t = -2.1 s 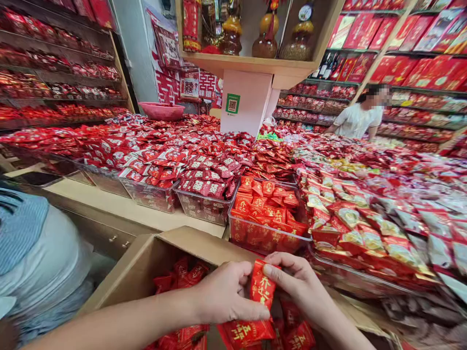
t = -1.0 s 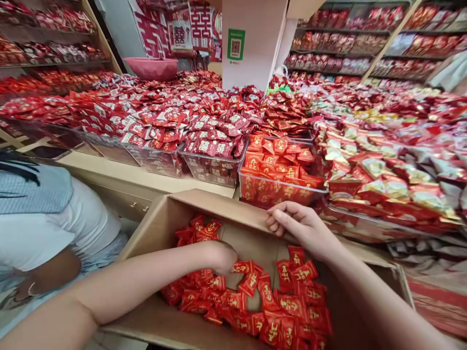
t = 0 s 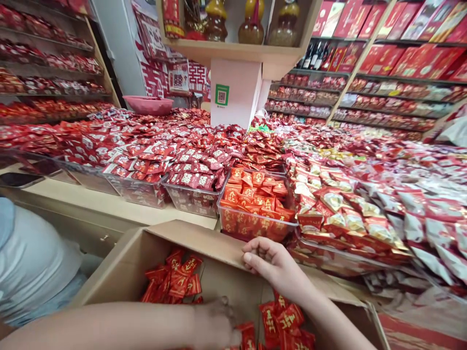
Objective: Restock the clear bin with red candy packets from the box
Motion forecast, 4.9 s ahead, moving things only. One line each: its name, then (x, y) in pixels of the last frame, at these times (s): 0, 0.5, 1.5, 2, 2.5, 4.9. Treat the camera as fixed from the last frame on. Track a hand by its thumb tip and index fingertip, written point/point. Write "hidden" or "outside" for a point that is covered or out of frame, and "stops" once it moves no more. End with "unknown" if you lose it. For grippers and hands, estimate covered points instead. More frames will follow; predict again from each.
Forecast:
open cardboard box: (223, 297) (215, 295) (209, 264) (217, 278) (224, 291) hidden
red candy packet with gold lettering: hidden (246, 251) (262, 176) (276, 190) (283, 189) hidden
left hand: outside (260, 271)/(255, 249) (271, 176)/(267, 170) (279, 198)/(278, 189) (283, 196)/(282, 190) (258, 187)/(262, 181)
right hand: (244, 253)/(243, 255) (255, 247)/(257, 253) (248, 259)/(240, 255) unknown

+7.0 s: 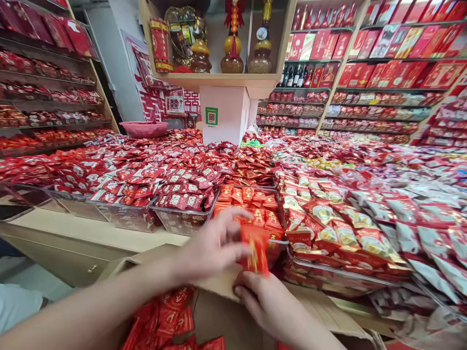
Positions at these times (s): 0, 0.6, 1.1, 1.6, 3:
open cardboard box: (215, 316) (202, 297) (202, 296) (209, 302) outside
red candy packet with gold lettering: (255, 249) (246, 193) hidden hidden hidden
left hand: (249, 252)/(251, 227) (245, 205)/(248, 203) (258, 225)/(254, 214) (255, 216)/(260, 211) outside
right hand: (240, 288)/(236, 297) (240, 291)/(232, 297) (241, 290)/(232, 296) (240, 288)/(235, 297) (250, 286)/(246, 286)

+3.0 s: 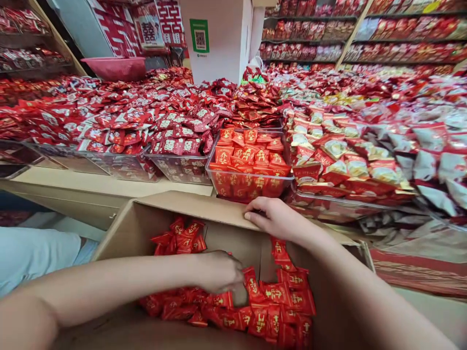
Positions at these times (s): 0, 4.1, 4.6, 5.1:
open cardboard box: (230, 277) hidden hidden (203, 224)
red candy packet with gold lettering: hidden (238, 157) (259, 147) (272, 155)
left hand: (236, 291)/(237, 288) (241, 152)/(242, 150) (265, 135)/(266, 137) (281, 145)/(274, 137)

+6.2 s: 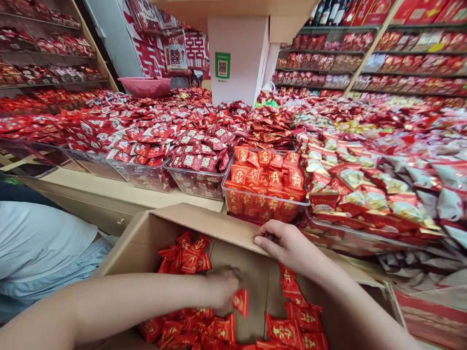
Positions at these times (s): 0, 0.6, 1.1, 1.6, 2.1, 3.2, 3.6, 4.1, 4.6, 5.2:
open cardboard box: (241, 287) (199, 248) stops
red candy packet with gold lettering: (240, 301) (262, 221) (259, 219) (254, 213) (256, 171) (258, 170) hidden hidden hidden hidden
left hand: (234, 316)/(240, 297) (270, 220)/(260, 221) (236, 171)/(239, 166) (234, 169)/(235, 175) (240, 174)/(236, 176) (229, 185)/(236, 169) (228, 178)/(226, 183) (222, 181)/(222, 185) (231, 174)/(221, 183) (233, 169)/(234, 175)
right hand: (259, 240)/(259, 243) (258, 230)/(254, 219) (261, 215)/(267, 205) (252, 232)/(257, 213) (251, 175)/(253, 170) (258, 175)/(260, 168) (247, 180)/(246, 186) (247, 180)/(241, 182) (244, 169)/(237, 175) (242, 160)/(243, 162)

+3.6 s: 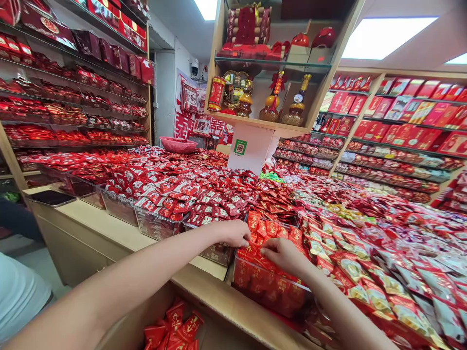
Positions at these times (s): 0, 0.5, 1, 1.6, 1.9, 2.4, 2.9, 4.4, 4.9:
open cardboard box: (208, 326) (208, 326) (208, 326) (208, 326) (208, 326) (208, 326) (208, 326) outside outside
left hand: (247, 246)/(244, 251) (242, 248)/(241, 253) (250, 243)/(240, 250) (252, 238)/(251, 243) (249, 236)/(255, 229) (265, 233)/(261, 228) (261, 229)/(257, 229) (236, 332)/(217, 313) (221, 316)/(208, 306)
right hand: (263, 251)/(261, 257) (264, 252)/(258, 252) (261, 240)/(254, 243) (258, 229)/(258, 230) (260, 231)/(262, 229) (271, 234)/(273, 235) (280, 233)/(283, 234) outside outside

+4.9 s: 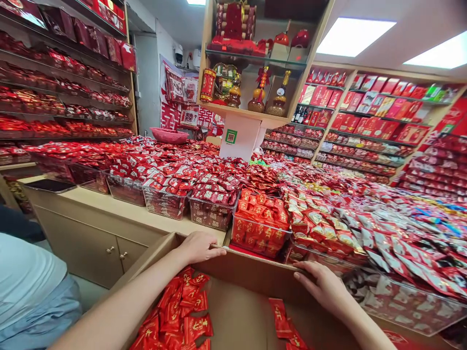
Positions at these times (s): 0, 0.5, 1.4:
open cardboard box: (237, 309) (230, 320) (231, 300)
red candy packet with gold lettering: (279, 314) (279, 314) (269, 306)
right hand: (295, 271)/(292, 267) (295, 272)/(293, 267) (273, 317)/(271, 302)

